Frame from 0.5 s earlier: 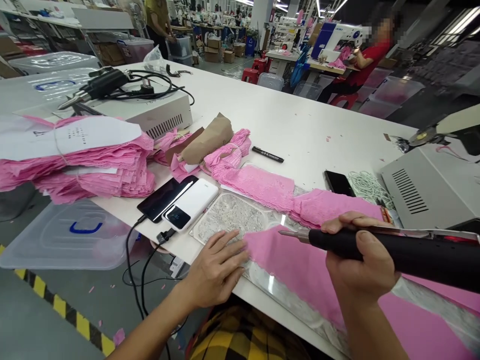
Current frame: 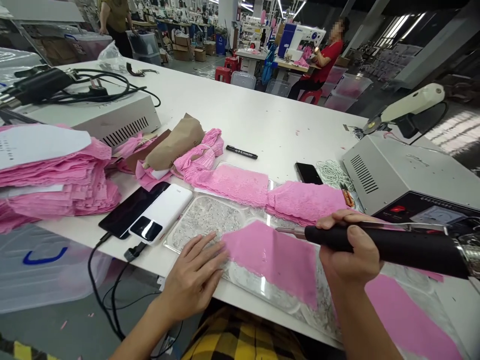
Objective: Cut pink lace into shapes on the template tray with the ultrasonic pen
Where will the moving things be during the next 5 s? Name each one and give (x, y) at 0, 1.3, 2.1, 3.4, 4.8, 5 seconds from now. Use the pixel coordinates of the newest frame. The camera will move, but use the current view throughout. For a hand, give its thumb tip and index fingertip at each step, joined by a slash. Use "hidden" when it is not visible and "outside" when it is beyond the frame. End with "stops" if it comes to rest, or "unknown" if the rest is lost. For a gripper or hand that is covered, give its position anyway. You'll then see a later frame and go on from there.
black ultrasonic cutting pen: (379, 245) (413, 259) outside outside outside outside
left hand: (216, 267)/(231, 255) (217, 264)/(233, 253) (230, 274)/(252, 266) (309, 344)/(322, 318) (306, 341)/(321, 317) (321, 346)/(330, 318)
right hand: (349, 230)/(348, 222) (371, 240)/(373, 235) (440, 290)/(436, 275) (473, 324)/(454, 304) (455, 318)/(445, 306) outside

